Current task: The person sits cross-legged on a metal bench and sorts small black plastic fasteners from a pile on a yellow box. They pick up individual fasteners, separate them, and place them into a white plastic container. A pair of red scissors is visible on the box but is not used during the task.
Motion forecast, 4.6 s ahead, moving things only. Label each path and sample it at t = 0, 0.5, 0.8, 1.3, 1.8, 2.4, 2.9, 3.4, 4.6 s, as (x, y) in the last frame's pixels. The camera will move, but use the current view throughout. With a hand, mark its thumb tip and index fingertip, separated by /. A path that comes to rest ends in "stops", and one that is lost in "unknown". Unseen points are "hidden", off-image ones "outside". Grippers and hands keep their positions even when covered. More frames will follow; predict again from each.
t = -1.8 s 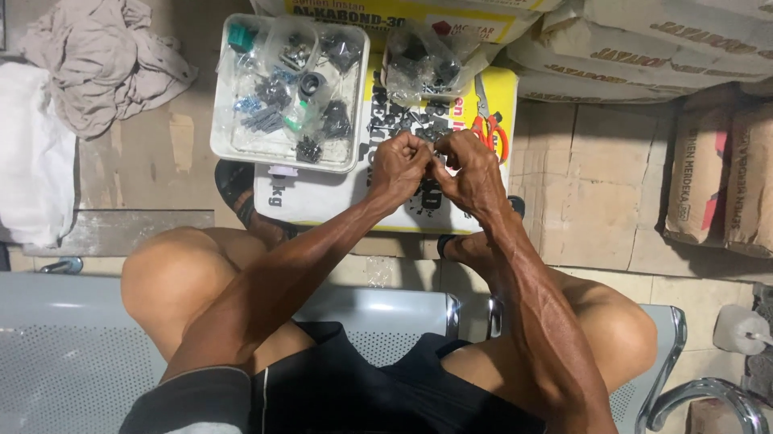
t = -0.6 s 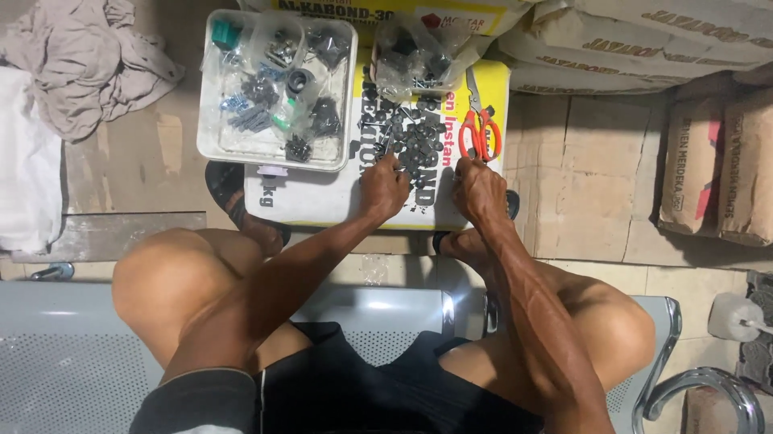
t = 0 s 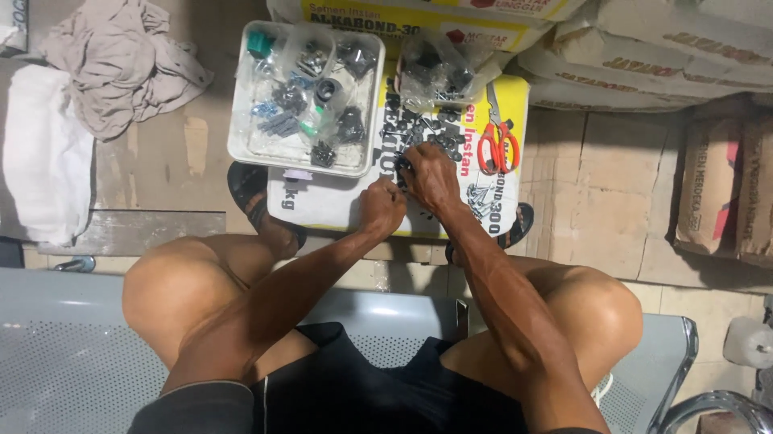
small screw with black washer: hidden (449, 160) (470, 166) (466, 159) (462, 158) (452, 161) hidden hidden hidden
left hand: (397, 194)/(396, 190) (418, 172)/(418, 149) (462, 169)/(467, 169) (453, 162)/(455, 168) (453, 154)/(450, 144) (447, 156)/(450, 161) (423, 149)/(430, 149) (437, 159)/(443, 158) (422, 199)/(414, 205)
right hand: (405, 171)/(408, 160) (447, 166)/(444, 153) (481, 167)/(477, 159) (482, 169)/(477, 163) (467, 162)/(469, 154) (455, 175)/(459, 176) (444, 175)/(449, 172) (453, 164)/(452, 155) (427, 149)/(425, 143)

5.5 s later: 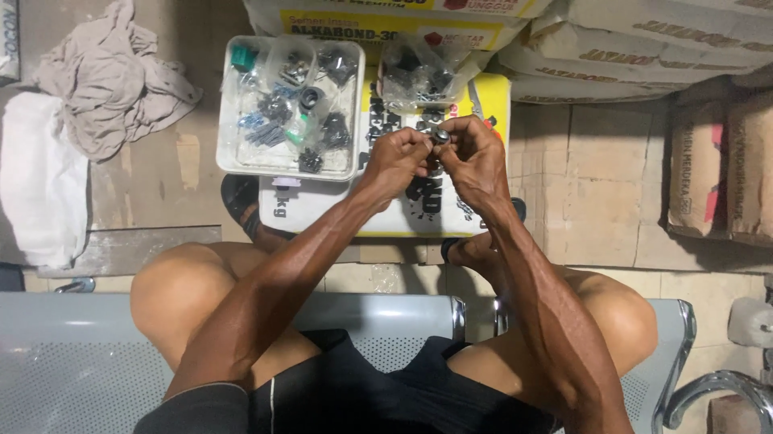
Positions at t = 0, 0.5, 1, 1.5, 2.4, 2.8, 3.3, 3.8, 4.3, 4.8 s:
small screw with black washer: (438, 137) (453, 143) (447, 144) (432, 152) (450, 176) (451, 188) hidden hidden hidden hidden
small screw with black washer: hidden hidden hidden hidden hidden hidden hidden hidden (403, 149) (455, 151)
left hand: (430, 142)/(433, 142) (432, 142)/(436, 141) (438, 143)/(442, 147) (430, 150)/(424, 144) (440, 165)/(442, 170) (425, 165)/(429, 168) (409, 181)/(411, 185) (390, 199)/(390, 195) (398, 174)/(397, 171) (426, 163)/(436, 166)
right hand: (439, 148)/(438, 126) (453, 152)/(457, 137) (456, 154)/(453, 144) (437, 156)/(449, 150) (450, 186)/(457, 178) (453, 198)/(457, 194) (454, 171)/(457, 169) (388, 158)/(381, 149) (408, 154)/(407, 146) (459, 147)/(454, 143)

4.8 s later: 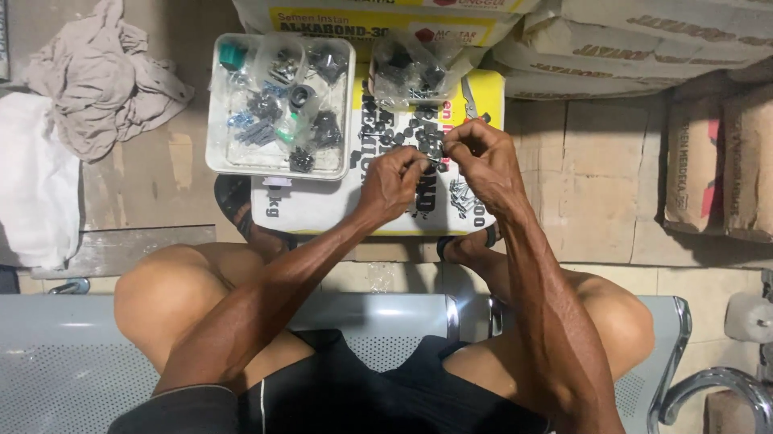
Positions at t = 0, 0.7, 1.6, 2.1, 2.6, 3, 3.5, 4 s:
small screw with black washer: (444, 149) (424, 158) (429, 182) hidden hidden hidden hidden hidden
small screw with black washer: hidden hidden hidden hidden hidden (381, 144) (426, 156) (434, 141)
left hand: (417, 162)/(427, 164) (419, 162)/(425, 170) (410, 164)/(416, 167) (390, 177)/(390, 168) (378, 188)/(376, 177) (383, 181)/(381, 177) (416, 144)/(414, 144) (429, 141)/(432, 137)
right hand: (448, 146)/(444, 141) (430, 165)/(429, 158) (430, 193)/(429, 185) (444, 180)/(445, 169) (375, 153)/(372, 151) (387, 155)/(385, 157) (434, 154)/(425, 154) (441, 146)/(437, 134)

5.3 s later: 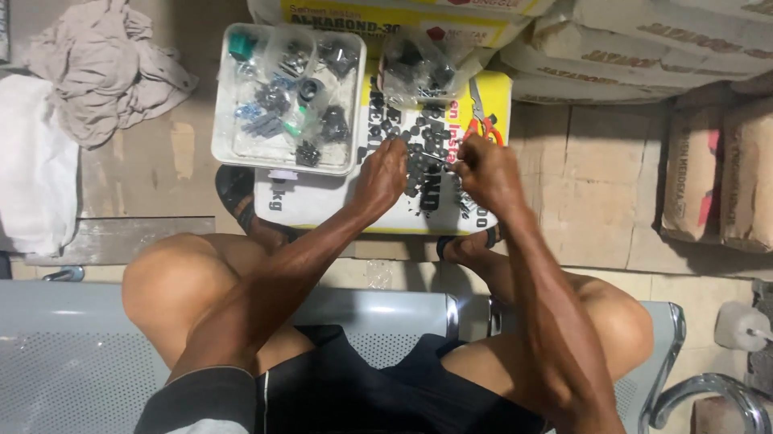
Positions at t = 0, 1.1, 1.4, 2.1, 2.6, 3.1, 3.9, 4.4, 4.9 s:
small screw with black washer: hidden hidden (450, 151) (430, 165) (447, 139) (449, 146) hidden hidden hidden
small screw with black washer: hidden hidden hidden hidden hidden hidden hidden (455, 161) (434, 163)
left hand: (401, 157)/(404, 159) (411, 185)/(410, 189) (417, 173)/(421, 176) (418, 159)/(423, 156) (439, 136)/(440, 133) (426, 152)/(430, 144) (406, 197)/(407, 198) (407, 185)/(410, 187) (415, 152)/(415, 146)
right hand: (457, 169)/(460, 160) (439, 158)/(442, 157) (452, 155)/(448, 153) (438, 175)/(429, 173) (452, 146)/(448, 125) (448, 151)/(454, 145) (452, 175)/(454, 170) (458, 164)/(453, 161) (446, 168)/(438, 160)

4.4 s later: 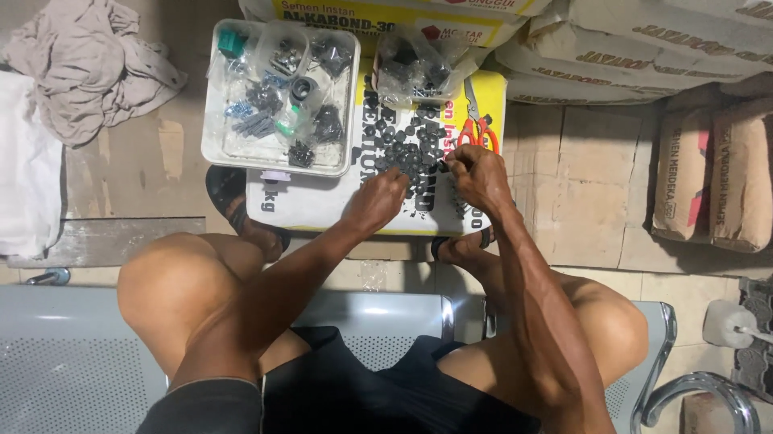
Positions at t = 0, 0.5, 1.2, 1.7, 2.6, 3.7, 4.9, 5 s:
small screw with black washer: (448, 162) (427, 165) (427, 161) (436, 146) hidden hidden hidden hidden
small screw with black washer: hidden hidden hidden hidden hidden (430, 165) (437, 144) (439, 151)
left hand: (400, 186)/(403, 188) (408, 153)/(408, 147) (411, 152)/(408, 146) (425, 150)/(430, 145) (406, 183)/(409, 181) (407, 151)/(406, 146) (425, 146)/(438, 140) (420, 161)/(426, 151)
right hand: (451, 165)/(446, 162) (440, 170)/(432, 162) (438, 164)/(431, 160) (438, 153)/(437, 132) (466, 161)/(461, 159) (440, 169)/(431, 157) (441, 144)/(439, 138) (442, 150)/(444, 146)

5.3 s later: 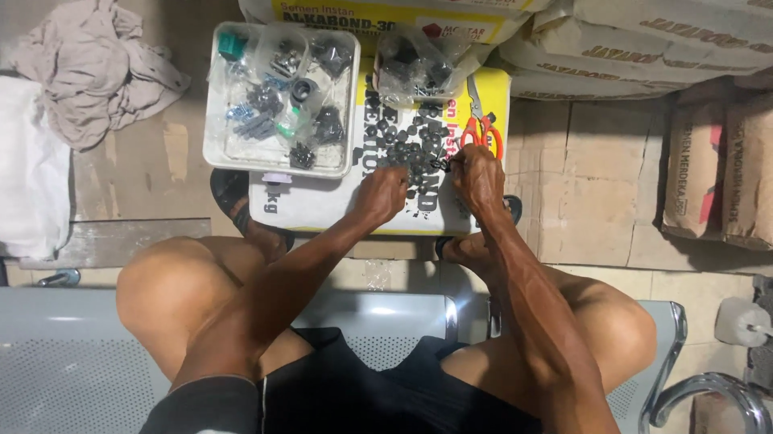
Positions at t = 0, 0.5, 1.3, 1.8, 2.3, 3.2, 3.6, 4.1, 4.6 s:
small screw with black washer: hidden hidden (450, 155) (424, 159) (425, 162) (433, 157) (455, 161) hidden hidden
left hand: (401, 186)/(401, 188) (409, 197)/(409, 198) (411, 173)/(418, 167) (405, 146)/(404, 137) (409, 146)/(411, 142) (420, 160)/(430, 155) (407, 190)/(410, 189) (408, 184)/(408, 188) (408, 174)/(414, 172)
right hand: (459, 165)/(456, 161) (461, 186)/(458, 182) (453, 168)/(447, 171) (431, 172)/(427, 151) (435, 167)/(426, 153) (439, 156)/(439, 153) (458, 164)/(461, 160) (461, 193)/(457, 188) (459, 192)/(453, 187)

